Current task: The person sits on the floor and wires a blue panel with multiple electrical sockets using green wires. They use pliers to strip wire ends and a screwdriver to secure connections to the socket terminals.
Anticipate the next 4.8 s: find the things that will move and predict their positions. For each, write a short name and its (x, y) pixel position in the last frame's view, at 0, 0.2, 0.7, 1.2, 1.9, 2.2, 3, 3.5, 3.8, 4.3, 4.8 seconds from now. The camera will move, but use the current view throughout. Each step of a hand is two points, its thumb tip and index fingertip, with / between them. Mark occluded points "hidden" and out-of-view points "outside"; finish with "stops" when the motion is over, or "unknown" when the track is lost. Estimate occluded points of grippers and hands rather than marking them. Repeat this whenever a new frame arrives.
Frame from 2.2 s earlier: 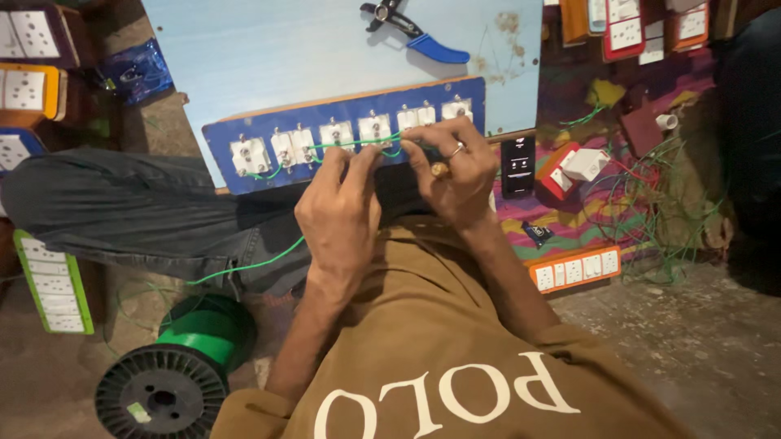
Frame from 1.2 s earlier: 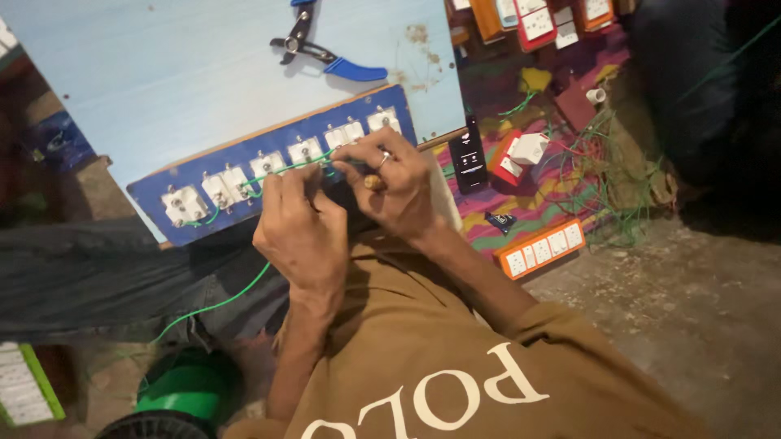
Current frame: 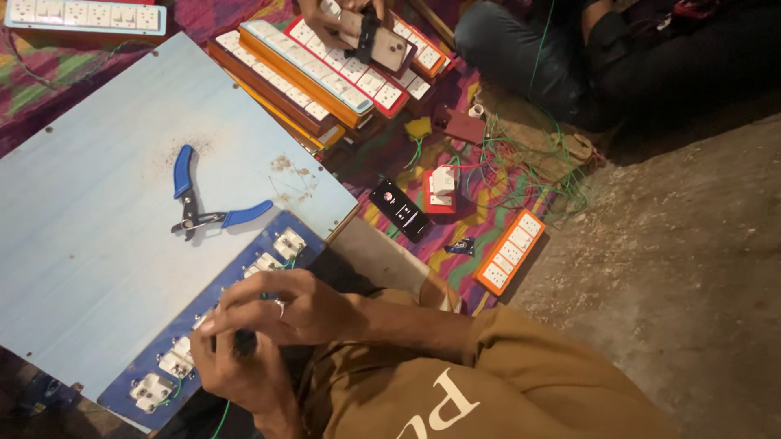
screwdriver with amber handle: hidden hidden hidden hidden hidden hidden (151, 287) (132, 332) stops
blue-handled wire stripper pliers: (203, 211) (203, 211) (203, 211) (203, 211) (203, 211) (203, 211) (203, 211) (243, 141) (299, 311) (285, 333) (274, 346)
green wire: (225, 415) (216, 431) (203, 429) (199, 430) outside outside outside outside outside outside outside
left hand: (261, 314)/(236, 308) (261, 318)/(230, 312) (262, 323)/(238, 309) (259, 312)/(236, 294) (234, 330)/(211, 306) (235, 320)/(205, 327) (215, 349)/(187, 356) (200, 361)/(179, 362) (207, 352)/(188, 355) (203, 351)/(186, 357) (215, 367)/(202, 360)
right hand: (237, 330)/(219, 322) (244, 320)/(224, 322) (235, 331)/(208, 328) (231, 326)/(212, 329) (238, 323)/(208, 331) (232, 326)/(196, 329) (197, 261)/(196, 240) (242, 170)/(223, 128) (294, 309)/(283, 317) (273, 357)/(258, 348) (260, 371)/(245, 346)

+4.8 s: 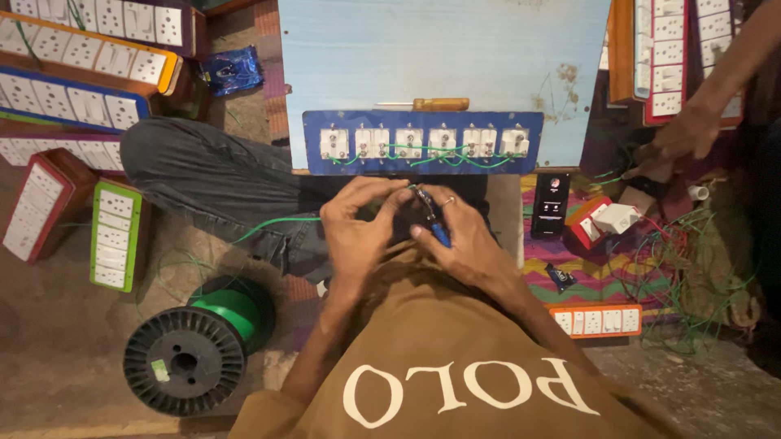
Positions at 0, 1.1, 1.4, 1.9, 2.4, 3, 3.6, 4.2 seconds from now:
screwdriver with amber handle: (426, 105) (426, 105) (426, 105) (426, 105) (432, 116) (421, 168) (456, 176) (486, 182)
blue-handled wire stripper pliers: (431, 217) (475, 194) (487, 190) (540, 176) (472, 51) stops
green wire: (290, 219) (327, 208) (336, 206) (340, 204) (298, 217) (305, 220) (316, 222) (312, 221)
left hand: (403, 192)/(403, 178) (433, 163)/(444, 151) (465, 191)/(443, 172) (487, 178)/(452, 159) (412, 177)/(393, 184) (415, 173)/(405, 158) (417, 171)/(406, 159) (420, 158)/(395, 158)
right hand: (419, 227)/(421, 197) (465, 206)/(494, 166) (476, 208)/(500, 178) (504, 190)/(514, 176) (440, 113)/(446, 103) (430, 166)/(448, 137) (420, 204)/(406, 187) (442, 176)/(458, 164)

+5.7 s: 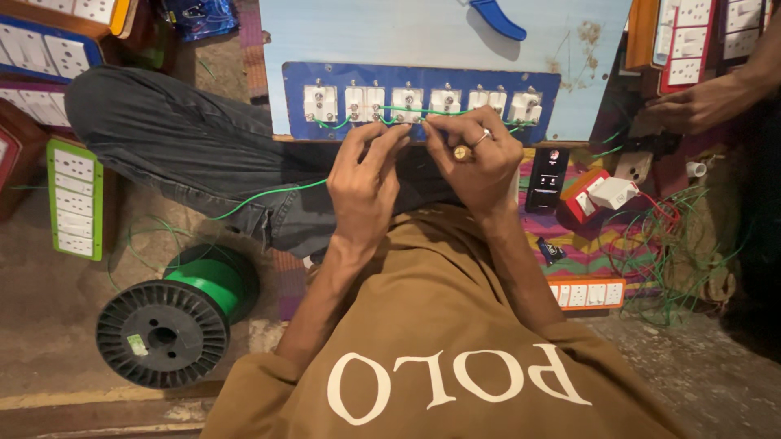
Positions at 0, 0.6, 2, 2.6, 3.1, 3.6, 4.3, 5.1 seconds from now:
screwdriver with amber handle: (461, 152) (459, 153) hidden hidden (501, 79) (391, 58) stops
blue-handled wire stripper pliers: (491, 12) (491, 12) (491, 12) (491, 12) (491, 12) (429, 84) (359, 164) (390, 198)
green wire: (287, 189) (292, 197) (321, 185) (321, 191) (306, 188) (243, 189) (234, 202) (260, 205)
left hand: (397, 148)/(401, 125) (395, 144)/(404, 117) (427, 137)/(424, 119) (428, 149)/(421, 123) (424, 138)/(416, 119) (357, 143)/(349, 130) (331, 131)/(318, 118) (365, 202)/(338, 200)
right hand: (427, 124)/(436, 116) (425, 127)/(434, 116) (434, 149)/(442, 131) (443, 165)/(438, 139) (479, 79)/(531, 51) unknown

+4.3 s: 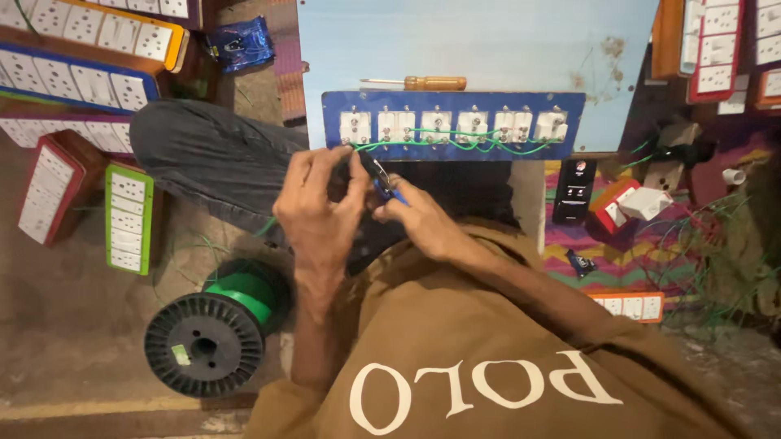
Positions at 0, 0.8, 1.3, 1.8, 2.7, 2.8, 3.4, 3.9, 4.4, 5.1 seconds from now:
screwdriver with amber handle: (417, 83) (417, 83) (417, 83) (417, 83) (417, 83) (417, 83) (447, 89) (380, 135) (404, 160) (431, 188)
blue-handled wire stripper pliers: (383, 183) (414, 217) (460, 192) (474, 175) (485, 162) (510, 143) (478, 60) stops
green wire: (269, 226) (292, 229) (281, 228) (308, 209) (332, 215) (333, 211) (308, 241) (286, 242) (289, 236) (283, 232)
left hand: (357, 155)/(345, 144) (391, 222)/(365, 222) (380, 171)/(364, 173) (424, 137)/(391, 146) (440, 139)/(385, 164) (445, 148)/(389, 167) (369, 149)/(354, 143) (374, 153)/(350, 145) (371, 164)/(356, 138) (369, 145)/(338, 150)
right hand: (386, 210)/(371, 193) (405, 223)/(412, 201) (443, 196)/(454, 162) (464, 178)/(479, 125) (464, 175)/(475, 157) (489, 161)/(506, 138) (449, 80)/(458, 59) (386, 120)/(372, 91) (353, 201)/(324, 189) (395, 188)/(403, 172)

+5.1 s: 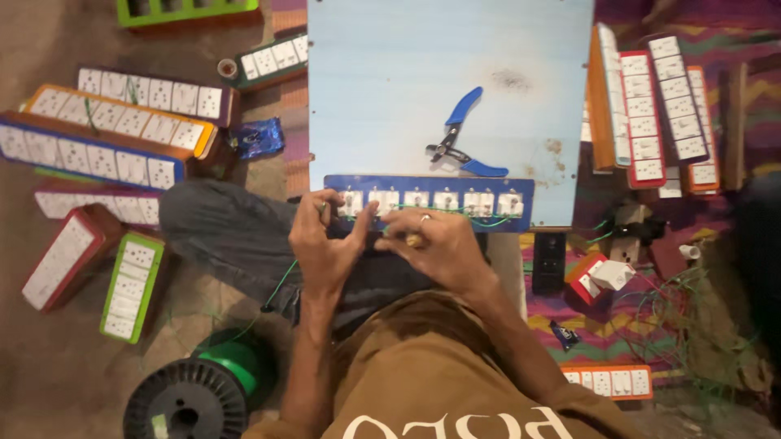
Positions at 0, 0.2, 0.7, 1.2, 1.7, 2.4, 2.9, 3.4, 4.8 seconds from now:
screwdriver with amber handle: (414, 239) (402, 221) (402, 231) (396, 226) (394, 224) (374, 196) (365, 214) (357, 230) (355, 231)
left hand: (363, 204)/(337, 207) (323, 212)/(326, 210) (346, 216)/(335, 207) (346, 218)/(338, 208) (344, 213)/(346, 197) (364, 209)/(347, 189) (357, 211)/(341, 195) (362, 220)/(352, 199) (357, 221)/(347, 209)
right hand: (383, 239)/(390, 225) (372, 216)/(378, 207) (370, 213)/(372, 204) (369, 207)/(371, 197) (369, 206)/(372, 198) (382, 194)/(384, 179) (370, 213)/(354, 210) (359, 223)/(345, 204) (353, 231)/(346, 211)

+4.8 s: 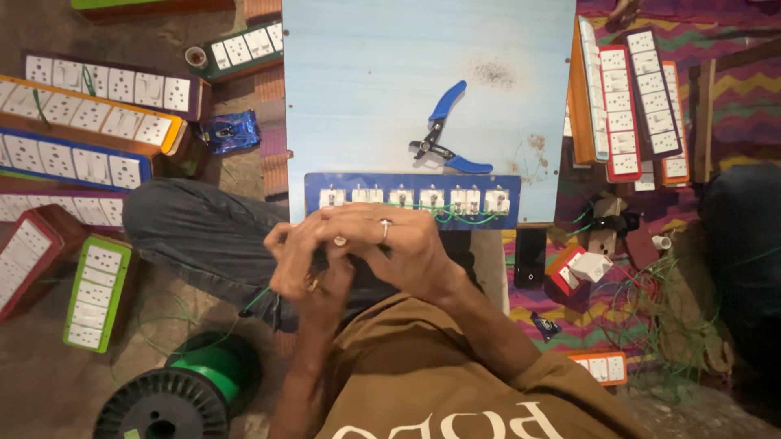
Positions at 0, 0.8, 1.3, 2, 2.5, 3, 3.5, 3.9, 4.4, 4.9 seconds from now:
screwdriver with amber handle: (338, 243) hidden hidden (377, 232) (361, 244) (343, 256) (323, 271) (372, 255) (420, 240) (468, 321)
green wire: (259, 296) (338, 267) (355, 269) (308, 227) (252, 379) (226, 369) (238, 352) (249, 345) (290, 264) (402, 279)
left hand: (340, 232)/(329, 219) (338, 324)/(342, 289) (346, 253)/(374, 239) (300, 237)/(270, 220) (310, 242)/(308, 224) (315, 248)/(306, 235) (317, 248)/(313, 235) (326, 249)/(319, 230) (293, 302)/(285, 280) (398, 262)/(408, 239)
right hand: (337, 244)/(328, 225) (347, 340)/(339, 319) (366, 312)/(354, 277) (377, 239)/(362, 227) (321, 230)/(318, 227) (316, 248)/(311, 243) (331, 263)/(294, 249) (328, 266)/(312, 258) (395, 251)/(387, 247) (434, 278)/(421, 282)

